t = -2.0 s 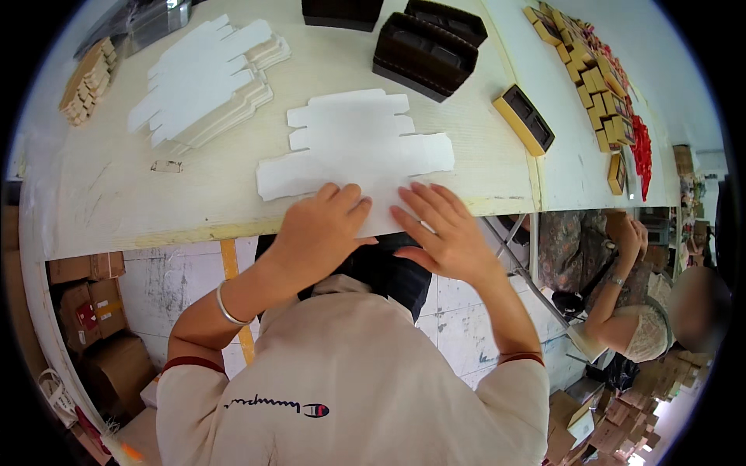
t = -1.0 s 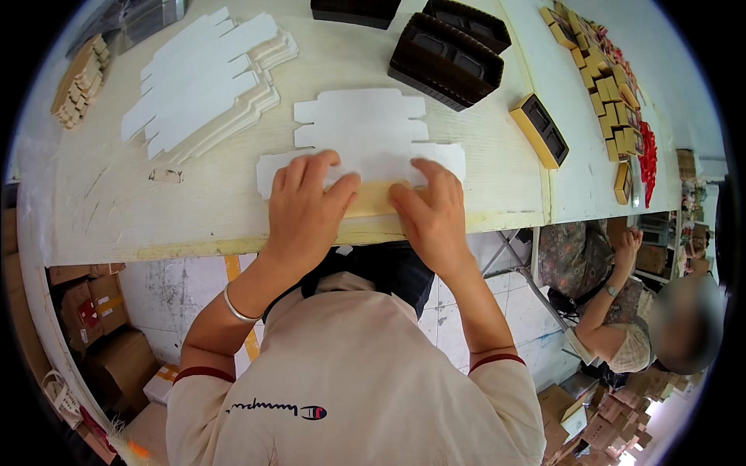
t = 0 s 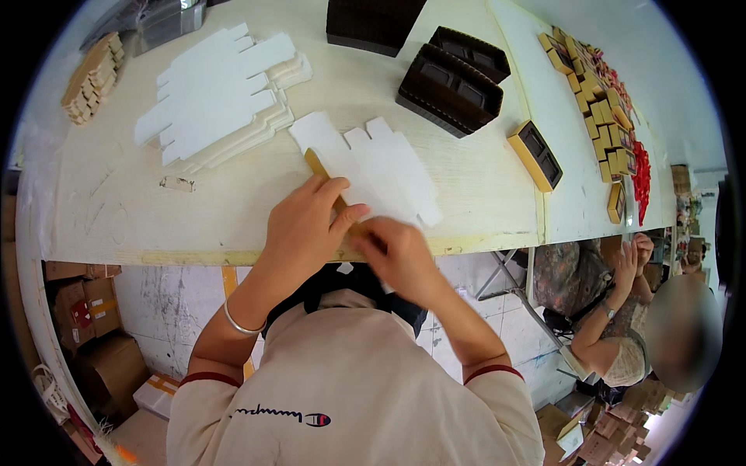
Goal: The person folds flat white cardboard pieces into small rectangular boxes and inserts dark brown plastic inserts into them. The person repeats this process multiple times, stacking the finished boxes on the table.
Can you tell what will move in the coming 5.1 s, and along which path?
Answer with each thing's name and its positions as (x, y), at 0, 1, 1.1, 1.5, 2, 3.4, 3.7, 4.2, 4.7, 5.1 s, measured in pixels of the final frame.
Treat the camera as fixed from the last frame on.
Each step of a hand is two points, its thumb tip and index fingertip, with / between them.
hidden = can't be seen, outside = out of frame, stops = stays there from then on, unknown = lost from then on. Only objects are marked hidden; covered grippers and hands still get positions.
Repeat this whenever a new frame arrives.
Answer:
white and gold cardboard box blank: (364, 183) (361, 214) (364, 219) (364, 215) (369, 212) (366, 190) (375, 193) (373, 185) (373, 178) (367, 173)
left hand: (350, 209)/(342, 188) (347, 201)/(348, 202) (349, 222)/(347, 212) (346, 244)/(338, 223) (329, 280)/(355, 221) (364, 241)/(351, 234) (368, 256)/(356, 248) (369, 233)/(368, 190) (360, 240)/(356, 232) (345, 214)/(341, 192)
right hand: (355, 249)/(356, 229) (368, 262)/(365, 241) (365, 265)/(365, 245) (395, 235)/(401, 225) (375, 262)/(376, 242) (385, 269)/(373, 239) (382, 253)/(386, 233) (384, 241)/(386, 223) (379, 245)/(370, 229) (400, 214)/(399, 204)

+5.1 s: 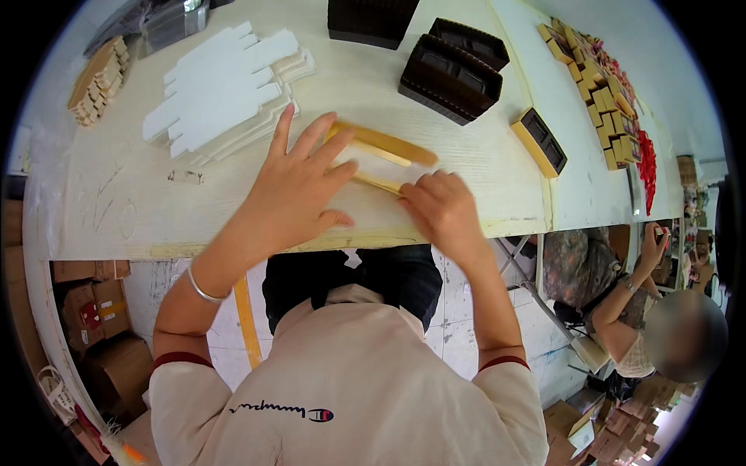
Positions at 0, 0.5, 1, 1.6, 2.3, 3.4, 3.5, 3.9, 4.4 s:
white and gold cardboard box blank: (373, 161) (365, 194) (358, 182) (367, 185) (358, 185) (362, 190) (355, 192) (384, 202) (371, 197)
dark brown plastic insert: (453, 70) (453, 70) (453, 70) (453, 70) (453, 70) (414, 185) (407, 204) (383, 195) (374, 192)
left hand: (352, 201)/(347, 179) (339, 241)/(340, 217) (365, 230)/(362, 225) (362, 223)/(368, 194) (356, 254)/(348, 236) (344, 221)/(359, 148) (346, 221)/(363, 149) (346, 220)/(370, 163) (379, 248)/(388, 161)
right hand: (407, 201)/(406, 191) (400, 239)/(387, 217) (386, 232)/(379, 216) (379, 228)/(381, 216) (380, 242)/(376, 235) (456, 200)/(446, 183) (446, 201)/(432, 182) (418, 211)/(417, 169) (403, 236)/(394, 210)

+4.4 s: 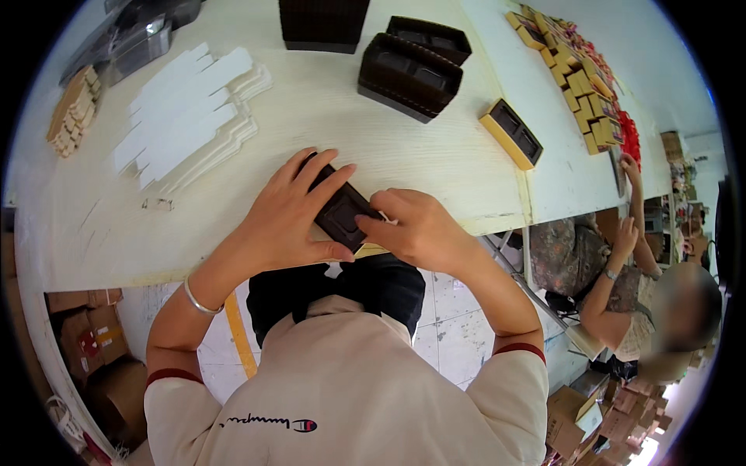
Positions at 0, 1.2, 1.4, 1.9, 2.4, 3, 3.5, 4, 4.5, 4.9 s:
white and gold cardboard box blank: (337, 209) (324, 232) (415, 212) (508, 159) stops
dark brown plastic insert: (337, 204) (327, 229) (419, 208) (513, 155) stops
white and gold cardboard box blank: (182, 111) (182, 111) (182, 111) (182, 111) (182, 111) (176, 107) (177, 110) (207, 87) (328, 200) (328, 205)
left hand: (349, 259)/(350, 170) (345, 259)/(329, 193) (417, 266)/(415, 189) outside outside (195, 145)/(191, 131) (187, 157)/(177, 131) (158, 194)/(163, 174) (328, 233)/(329, 221) (325, 259)/(320, 245)
right hand: (372, 245)/(359, 220) (342, 275)/(345, 221) (429, 249)/(441, 202) (415, 192)/(426, 172) (429, 179)/(437, 167) (426, 176)/(432, 165) (426, 181)/(433, 168) (427, 195)/(439, 175) (380, 256)/(377, 239) (373, 255)/(369, 241)

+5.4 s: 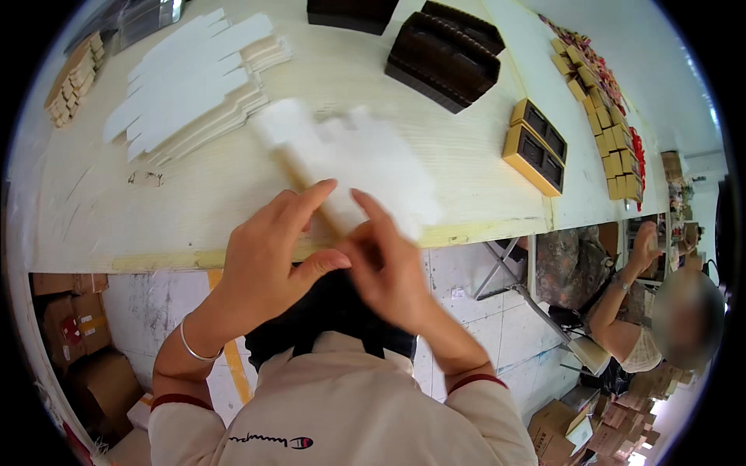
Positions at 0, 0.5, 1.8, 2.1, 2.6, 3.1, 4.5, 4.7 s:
white and gold cardboard box blank: (347, 181) (345, 220) (390, 191) (366, 200) (357, 203) (359, 197) (370, 195) (354, 212)
left hand: (328, 243)/(324, 199) (309, 180)/(334, 157) (326, 245)/(335, 213) (281, 324)/(312, 257) (338, 258)/(344, 232) (355, 238)/(350, 233) (354, 222)/(350, 208) (323, 242)/(320, 231)
right hand: (345, 249)/(354, 194) (390, 278)/(378, 248) (354, 266)/(349, 237) (342, 301)/(353, 244) (357, 245)/(364, 243) (397, 266)/(370, 236) (401, 218)/(402, 200) (370, 257)/(366, 231)

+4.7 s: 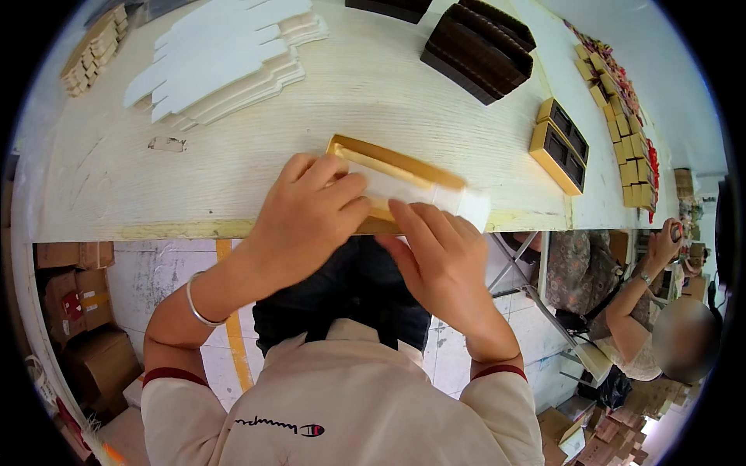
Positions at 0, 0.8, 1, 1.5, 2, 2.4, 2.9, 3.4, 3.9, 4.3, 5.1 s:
white and gold cardboard box blank: (390, 189) (361, 194) (363, 184) (365, 168) (367, 160) (370, 154) (378, 156) (379, 181) (389, 169) (387, 172) (373, 183)
dark brown plastic insert: (481, 44) (481, 44) (481, 44) (481, 44) (481, 44) (481, 44) (481, 44) (481, 44) (485, 43) (487, 44) (437, 188)
left hand: (352, 219)/(350, 209) (321, 264)/(334, 235) (354, 248)/(352, 223) (365, 234)/(369, 209) (364, 222)/(367, 205) (374, 201)/(368, 167) (353, 226)/(336, 206) (354, 225)/(360, 167) (357, 210)/(355, 137) (359, 212)/(352, 132) (351, 222)/(386, 140)
right hand: (399, 239)/(400, 210) (388, 268)/(388, 224) (382, 252)/(390, 229) (378, 223)/(384, 211) (394, 243)/(378, 218) (384, 199)/(391, 176) (378, 239)/(364, 214) (430, 180)/(404, 130) (507, 66)/(513, 47) (506, 59)/(516, 64) (450, 146)/(452, 151)

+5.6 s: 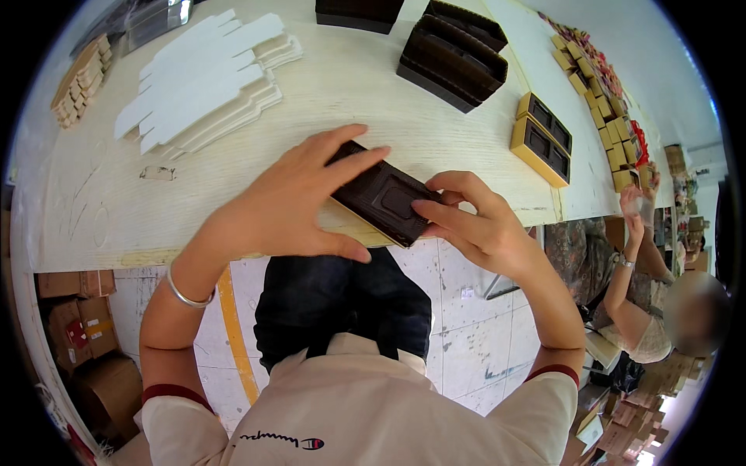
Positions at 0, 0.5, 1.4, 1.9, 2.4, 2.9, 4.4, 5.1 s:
white and gold cardboard box blank: (380, 200) (370, 190) (424, 221) (533, 139) stops
dark brown plastic insert: (382, 195) (369, 187) (425, 217) (539, 135) stops
white and gold cardboard box blank: (196, 78) (196, 78) (196, 78) (196, 78) (195, 72) (323, 112) (358, 206) (351, 212)
left hand: (353, 253)/(382, 156) (360, 243)/(392, 164) (403, 261)/(404, 186) (274, 133)/(258, 72) (178, 132)/(179, 117) (237, 196)/(249, 188) (320, 201)/(324, 173) (341, 185)/(344, 185)
right hand: (425, 237)/(420, 211) (421, 232)/(398, 212) (425, 256)/(437, 212) (546, 162)/(556, 142) (524, 165)/(528, 149) (538, 188)/(555, 167) (370, 281)/(359, 225) (382, 250)/(376, 222)

